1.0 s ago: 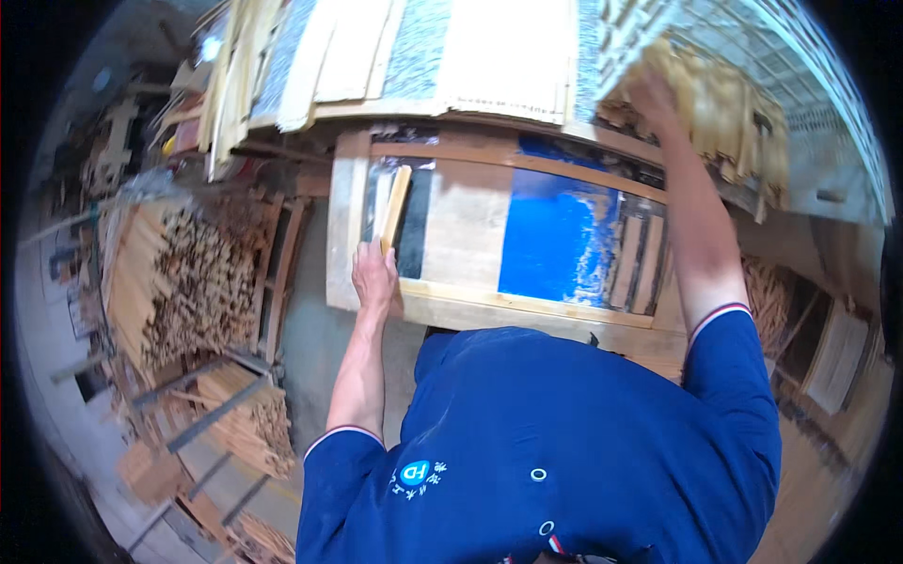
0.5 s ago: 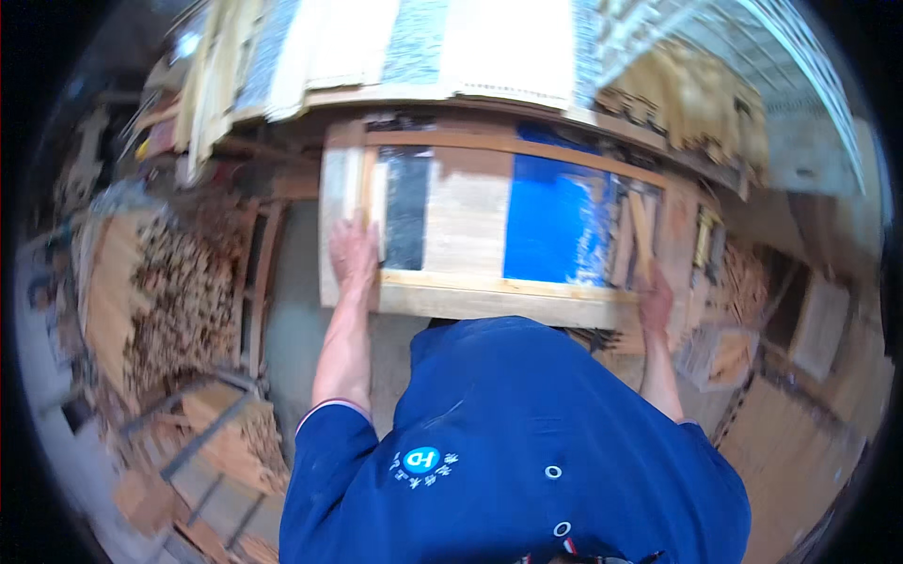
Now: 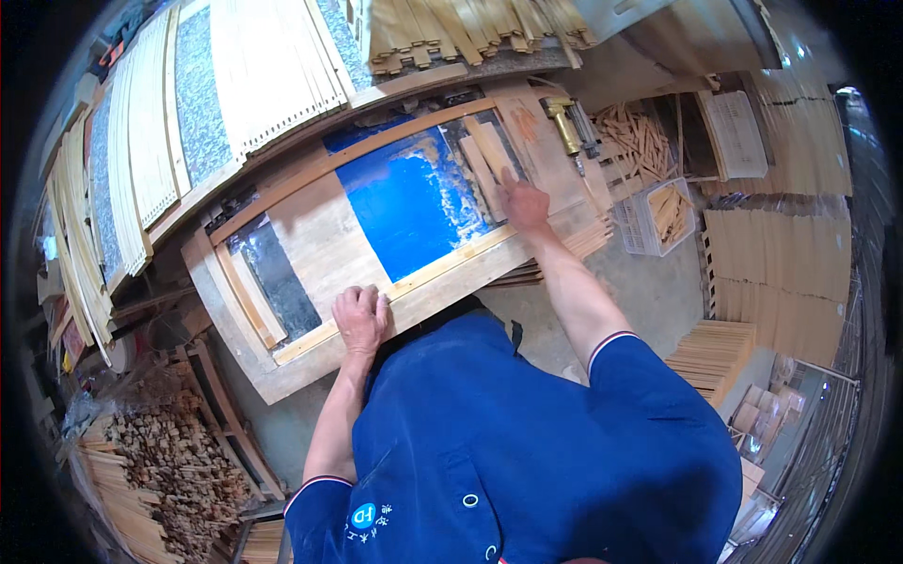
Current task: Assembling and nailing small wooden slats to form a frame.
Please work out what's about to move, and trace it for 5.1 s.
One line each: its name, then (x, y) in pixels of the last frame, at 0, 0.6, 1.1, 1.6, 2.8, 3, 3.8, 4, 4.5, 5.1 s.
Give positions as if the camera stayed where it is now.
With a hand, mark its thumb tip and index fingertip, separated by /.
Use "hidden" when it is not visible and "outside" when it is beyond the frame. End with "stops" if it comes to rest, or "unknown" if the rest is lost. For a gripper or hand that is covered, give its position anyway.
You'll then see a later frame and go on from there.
yellow pneumatic nail gun: (569, 130) (569, 130) (564, 119) (533, 111) (546, 217) (546, 225) (535, 230) (443, 242) (191, 277) (198, 301)
left hand: (378, 298)/(370, 289) (383, 300)/(376, 291) (398, 278)/(385, 269) (397, 282)/(382, 271) (397, 277)/(383, 267) (396, 279)/(383, 268) (409, 274)/(397, 267) (381, 295)/(368, 284) (356, 310)/(350, 310) (363, 307)/(355, 305)
right hand: (499, 190)/(505, 172) (506, 176)/(504, 164) (555, 129)/(569, 116) (525, 132)/(530, 130) (566, 229)/(550, 212) (567, 236)/(552, 224) (571, 227)/(557, 213) (489, 225)/(487, 211) (243, 230)/(256, 218) (263, 249)/(266, 235)

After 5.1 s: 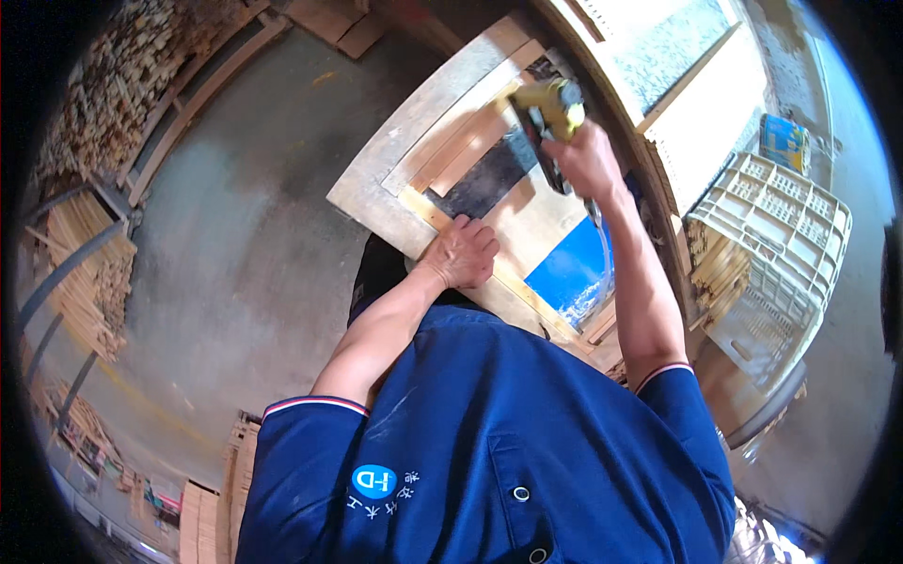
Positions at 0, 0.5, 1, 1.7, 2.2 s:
yellow pneumatic nail gun: (549, 121) (446, 222) (448, 228) (627, 331) (639, 318)
left hand: (489, 257)/(486, 247) (487, 278)/(497, 249) (485, 274)/(494, 253) (462, 241)/(465, 233) (447, 233)/(448, 223)
right hand: (544, 147)/(551, 142) (460, 241)/(457, 219) (469, 250)/(468, 225) (618, 338)/(631, 334) (628, 311)/(642, 311)

